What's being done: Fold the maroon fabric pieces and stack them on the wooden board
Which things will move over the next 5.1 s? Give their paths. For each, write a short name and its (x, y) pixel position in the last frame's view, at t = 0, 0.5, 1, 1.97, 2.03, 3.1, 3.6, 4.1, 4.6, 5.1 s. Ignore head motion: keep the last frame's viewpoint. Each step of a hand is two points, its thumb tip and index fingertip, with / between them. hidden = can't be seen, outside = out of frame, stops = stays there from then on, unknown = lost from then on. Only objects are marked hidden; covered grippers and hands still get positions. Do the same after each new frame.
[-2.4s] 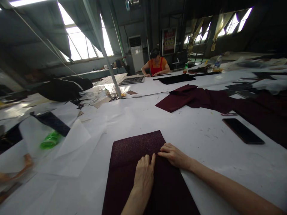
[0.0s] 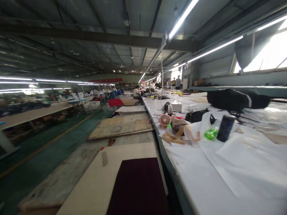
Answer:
maroon fabric piece: hidden hidden (148, 194) (128, 182) (128, 181) (132, 180) (209, 187) stops

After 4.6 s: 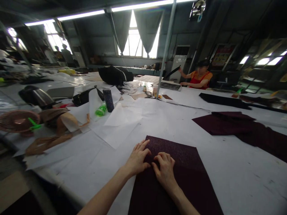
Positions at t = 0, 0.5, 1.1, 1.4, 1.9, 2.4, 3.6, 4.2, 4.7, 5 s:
maroon fabric piece: (173, 181) (174, 178) (176, 183) (172, 185) (170, 170) (172, 190) (172, 190) (174, 193) (172, 196) (173, 197)
left hand: (148, 165)/(151, 156) (148, 166)/(151, 156) (152, 164)/(152, 161) (151, 166)/(151, 161) (148, 165)/(149, 163) (149, 163)/(149, 156) (144, 161)/(148, 159) (142, 159)/(148, 156) (146, 167)/(153, 159) (148, 168)/(156, 159)
right hand: (155, 163)/(155, 161) (157, 164)/(155, 162) (157, 168)/(155, 165) (166, 169)/(169, 160) (186, 168)/(185, 158) (156, 161)/(153, 159) (158, 162)/(151, 158) (157, 163)/(151, 159) (162, 164)/(157, 162) (167, 165)/(161, 163)

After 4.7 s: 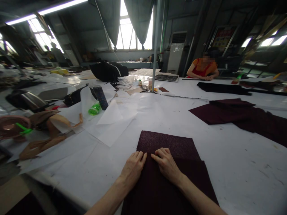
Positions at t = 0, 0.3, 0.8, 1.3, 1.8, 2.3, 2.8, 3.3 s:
maroon fabric piece: (167, 188) (168, 190) (170, 192) (171, 193) (172, 193) (171, 192) (170, 191) (170, 197)
left hand: (140, 162)/(148, 154) (142, 163)/(151, 154) (151, 164)/(157, 155) (160, 167)/(168, 157) (171, 169)/(179, 160) (182, 170)/(187, 160) (187, 172)/(193, 163) (154, 166)/(155, 157)
right hand: (156, 158)/(151, 157) (161, 159)/(155, 157) (172, 161)/(164, 158) (181, 164)/(174, 161) (193, 166)/(186, 163) (201, 168)/(193, 164) (215, 172)/(206, 167) (196, 173)/(191, 165)

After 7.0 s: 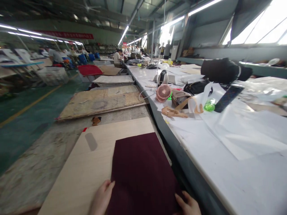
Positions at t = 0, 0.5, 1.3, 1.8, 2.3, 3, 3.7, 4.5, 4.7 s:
maroon fabric piece: (141, 176) (193, 154) stops
right hand: (173, 191)/(177, 191) outside/(193, 213) outside outside outside outside outside outside outside

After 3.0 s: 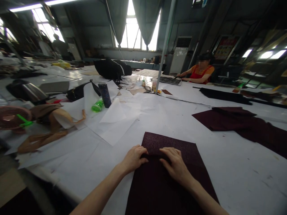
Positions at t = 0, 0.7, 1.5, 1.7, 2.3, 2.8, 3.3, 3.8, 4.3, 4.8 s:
maroon fabric piece: (170, 185) (170, 183) (172, 187) (172, 189) (172, 194) (173, 194) (175, 194) (176, 195) (178, 194) (177, 192)
left hand: (147, 161)/(148, 156) (142, 156)/(146, 155) (142, 158)/(145, 156) (137, 157)/(142, 153) (145, 163)/(153, 155) (152, 165)/(161, 157) (164, 168)/(173, 160) (174, 171)/(180, 162) (184, 174)/(191, 165) (189, 174)/(199, 167)
right hand: (165, 159)/(162, 152) (155, 157)/(150, 155) (156, 159)/(150, 157) (156, 159)/(150, 157) (164, 160)/(158, 159) (176, 164)/(169, 162) (186, 167)/(179, 164) (197, 170)/(189, 167) (205, 173)/(196, 168) (211, 176)/(204, 171)

